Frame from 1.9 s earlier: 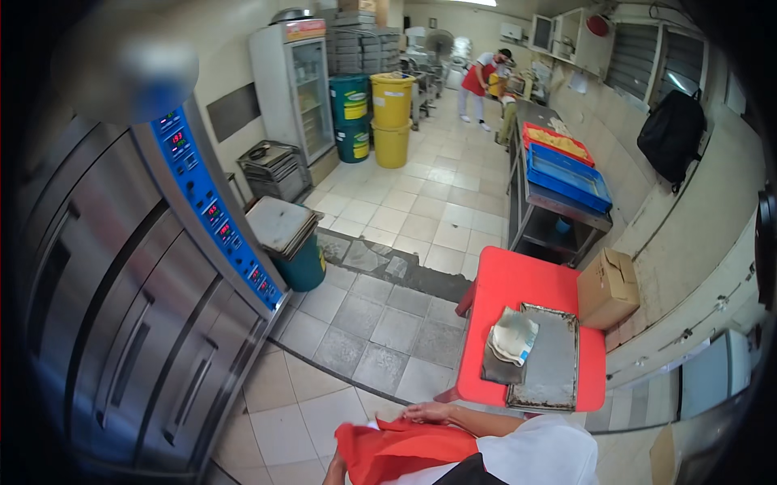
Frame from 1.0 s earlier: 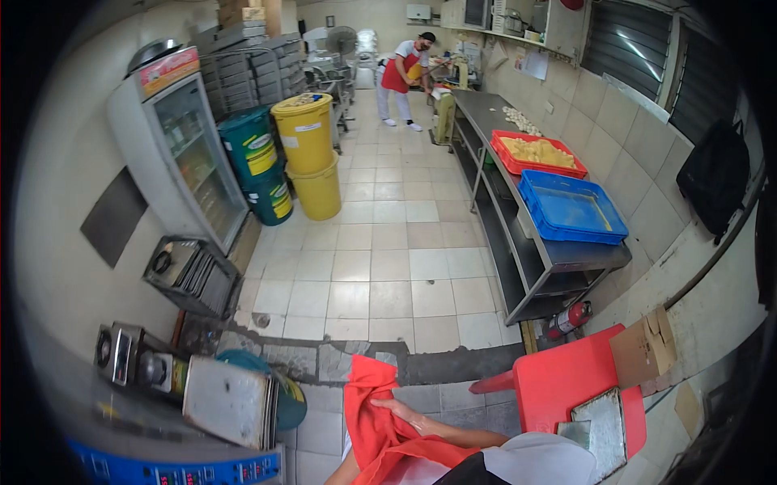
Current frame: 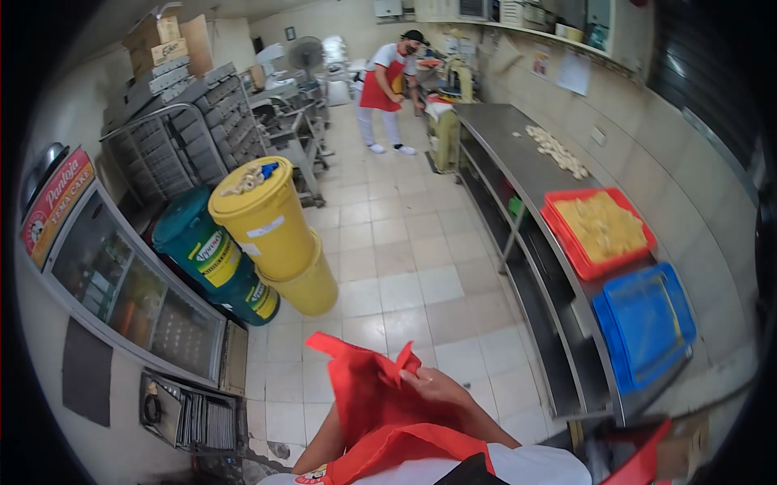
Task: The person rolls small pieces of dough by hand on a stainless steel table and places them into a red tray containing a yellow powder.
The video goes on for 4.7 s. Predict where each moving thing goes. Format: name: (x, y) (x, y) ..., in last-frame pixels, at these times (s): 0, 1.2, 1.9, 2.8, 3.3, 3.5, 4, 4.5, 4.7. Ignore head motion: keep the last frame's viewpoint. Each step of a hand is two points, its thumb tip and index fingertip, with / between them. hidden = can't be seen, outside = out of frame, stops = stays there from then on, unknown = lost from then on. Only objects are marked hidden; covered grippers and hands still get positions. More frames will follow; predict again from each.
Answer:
left hand: (376, 357)/(384, 353) (437, 166)/(438, 165) (462, 131)/(463, 135) (472, 155)/(474, 160) (439, 171)/(431, 175) (442, 176)/(436, 183) (498, 167)/(494, 172) (545, 173)/(546, 169) (559, 179)/(561, 173)
right hand: (401, 372)/(408, 386) (430, 170)/(425, 171) (453, 122)/(452, 124) (471, 161)/(483, 171) (430, 240)/(419, 254) (421, 244)/(409, 256) (524, 190)/(532, 195) (564, 179)/(573, 182) (569, 187)/(574, 188)

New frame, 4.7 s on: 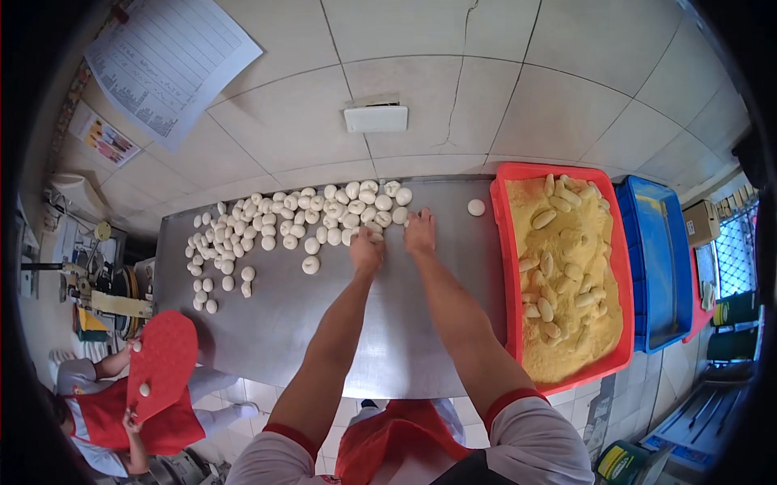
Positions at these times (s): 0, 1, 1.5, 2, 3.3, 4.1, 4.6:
white dough piece: (375, 236) (343, 285) (324, 313) (505, 327) (505, 327) (505, 327) hidden
white dough piece: (408, 221) hidden hidden (493, 318) (493, 318) (493, 318) hidden
white dough piece: hidden (370, 234) (370, 234) (370, 234) (416, 300) (534, 306) (534, 306)
white dough piece: hidden (395, 220) (395, 220) (395, 220) (395, 220) (397, 214) (297, 294)
white dough piece: (476, 207) (476, 207) (476, 207) (476, 207) (476, 207) (476, 207) (435, 223)
left hand: (380, 242)/(367, 228) (350, 346)/(333, 313) (357, 310)/(340, 282) (339, 276)/(323, 253) (354, 285)/(335, 253) (403, 229)/(409, 208) (300, 299)/(301, 288)
right hand: (407, 229)/(410, 218) (373, 331)/(393, 309) (371, 294)/(400, 277) (530, 339)/(509, 308) (381, 265)/(412, 248) (529, 326)/(499, 289) (436, 228)/(439, 217)

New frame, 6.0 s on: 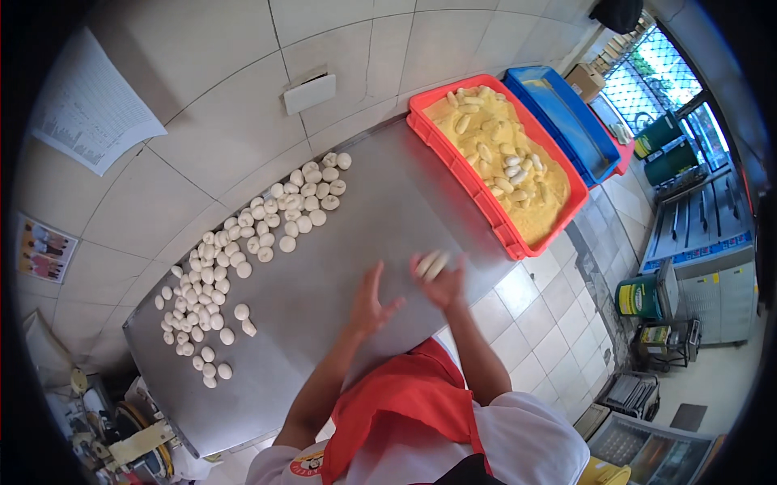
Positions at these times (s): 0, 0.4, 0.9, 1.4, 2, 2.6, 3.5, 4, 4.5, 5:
white dough piece: (287, 244) (301, 226) (322, 350) (355, 330) (396, 304) hidden hidden hidden hidden hidden
white dough piece: (330, 202) (330, 202) (378, 281) (393, 253) (402, 298) hidden hidden hidden hidden hidden
white dough piece: hidden hidden (294, 228) (294, 228) (294, 228) (337, 227) hidden hidden (428, 276) hidden
white dough piece: (338, 187) (338, 187) (338, 187) (338, 187) (338, 187) (342, 188) hidden hidden (436, 269) hidden
white dough piece: hidden hidden hidden hidden hidden hidden (297, 229) (297, 229) (297, 229) (317, 234)
left hand: (401, 300)/(379, 263) (310, 239)/(297, 227) (330, 350)/(320, 342) (338, 276)/(307, 259) (390, 318)/(370, 299) (334, 241)/(332, 230) (358, 329)/(329, 307) (349, 280)/(317, 265) (410, 289)/(384, 257) (315, 250)/(311, 239)
right hand: (468, 251)/(436, 253) (359, 200)/(364, 199) (385, 284)/(375, 277) (342, 255)/(358, 225) (396, 286)/(391, 285) (337, 201)/(340, 188) (383, 298)/(396, 269) (356, 242)/(366, 221) (451, 259)/(428, 261) (341, 204)/(339, 193)

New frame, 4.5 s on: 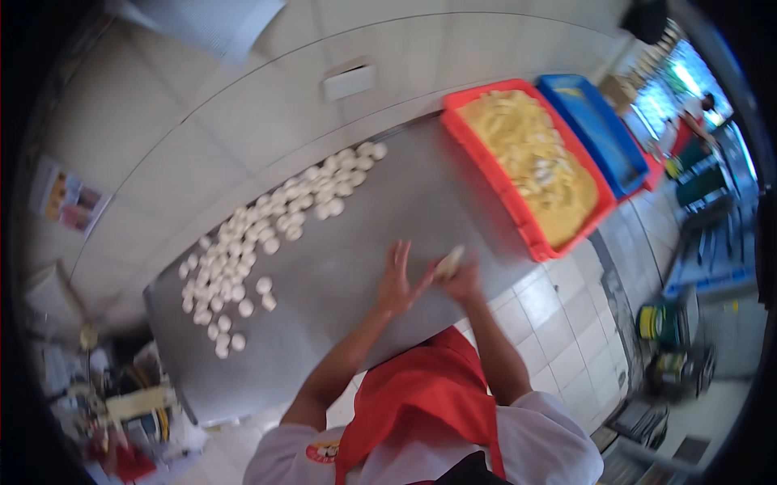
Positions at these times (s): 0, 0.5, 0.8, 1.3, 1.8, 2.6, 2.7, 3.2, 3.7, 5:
white dough piece: (322, 212) (340, 221) (328, 303) (351, 330) (348, 263) (533, 158) hidden hidden hidden hidden
white dough piece: hidden (352, 184) (353, 195) (409, 300) (455, 246) (529, 147) hidden hidden hidden hidden
white dough piece: hidden hidden (317, 215) (317, 215) (317, 215) (313, 216) (318, 215) (316, 319) hidden (508, 150)
white dough piece: hidden hidden hidden (335, 190) (335, 190) (335, 190) (335, 190) (342, 215) (411, 308) (508, 140)
left hand: (428, 277)/(404, 244) (339, 236)/(335, 225) (336, 311)/(326, 300) (370, 331)/(348, 314) (348, 233)/(321, 223) (329, 220)/(309, 214) (327, 222)/(312, 215) (333, 323)/(320, 319) (364, 343)/(340, 329) (309, 235)/(282, 229)
right hand: (471, 252)/(448, 252) (365, 193)/(364, 182) (353, 198)/(353, 191) (406, 319)/(411, 289) (345, 214)/(354, 190) (527, 185)/(500, 173) (465, 180)/(446, 180) (347, 224)/(343, 211) (412, 320)/(418, 294) (492, 171)/(467, 166)

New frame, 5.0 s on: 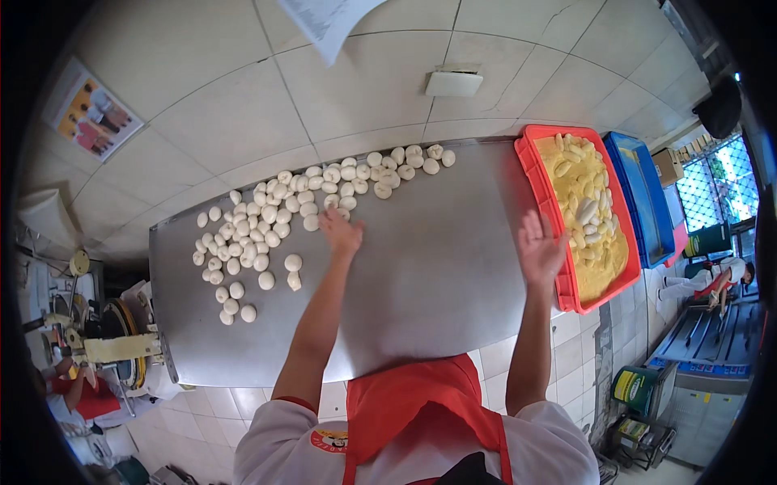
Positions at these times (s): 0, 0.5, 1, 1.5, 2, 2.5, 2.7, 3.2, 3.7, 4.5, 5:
white dough piece: (342, 215) (349, 303) (399, 285) (457, 264) (517, 239) hidden hidden hidden hidden hidden hidden
white dough piece: (382, 189) (392, 188) (433, 205) (478, 225) (525, 247) hidden hidden hidden hidden hidden hidden
white dough piece: hidden hidden (383, 191) (383, 191) (383, 191) (379, 203) (357, 265) (370, 347) (419, 336) (490, 316) hidden
white dough piece: hidden hidden (432, 167) (432, 167) (432, 167) (427, 171) (427, 187) (474, 289) (479, 213) (497, 311) hidden
left hand: (360, 220)/(333, 204) (350, 307)/(347, 301) (384, 334)/(361, 306) (385, 263)/(358, 239) (444, 252)/(422, 227) (382, 210)/(376, 200) (360, 271)/(353, 266) (382, 360)/(369, 336) (397, 267)/(369, 239) (483, 318)/(469, 283) (394, 194)/(387, 178)
right hand: (566, 228)/(543, 213) (390, 183)/(391, 177) (407, 304)/(415, 280) (393, 227)/(406, 208) (559, 264)/(520, 240) (421, 174)/(429, 160) (431, 191)/(427, 183) (453, 322)/(466, 299) (474, 189)/(503, 178) (512, 303)/(491, 299) (512, 221)/(499, 221)

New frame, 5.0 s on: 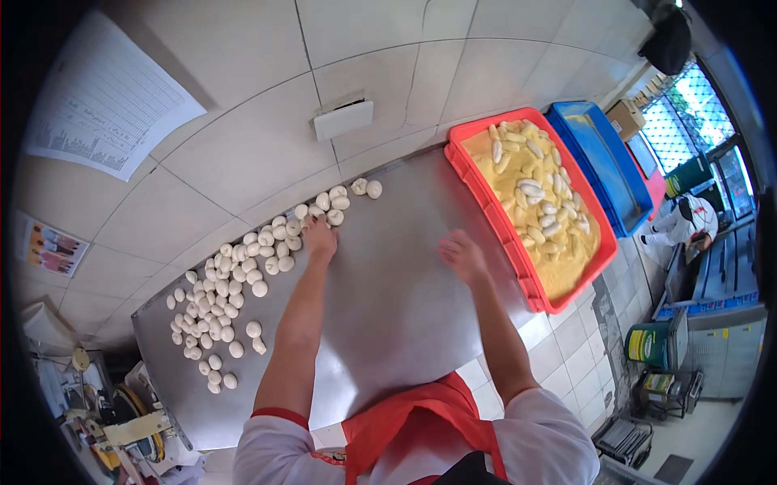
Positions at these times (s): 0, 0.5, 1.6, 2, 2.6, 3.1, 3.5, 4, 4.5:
white dough piece: (318, 221) (344, 361) (401, 349) (420, 344) (445, 158) stops
white dough piece: (374, 189) (364, 231) (386, 285) (431, 349) (450, 169) stops
white dough piece: hidden hidden hidden hidden (337, 219) (326, 383) (350, 371) (385, 353) (423, 330)
white dough piece: (359, 187) (359, 187) (359, 187) (359, 187) (363, 183) (386, 289) (399, 346) (416, 345) (436, 342)
left hand: (335, 232)/(324, 217) (345, 366)/(344, 354) (368, 326)/(341, 297) (431, 369)/(414, 339) (343, 226)/(334, 214) (329, 387)/(323, 388) (366, 384)/(340, 362) (356, 280)/(324, 259) (423, 358)/(412, 333)
right hand: (461, 231)/(450, 233) (369, 233)/(366, 228) (378, 288)/(395, 267) (445, 331)/(418, 335) (367, 196)/(365, 184) (391, 285)/(396, 287) (394, 353)/(413, 326) (361, 241)/(377, 216) (456, 310)/(427, 313)

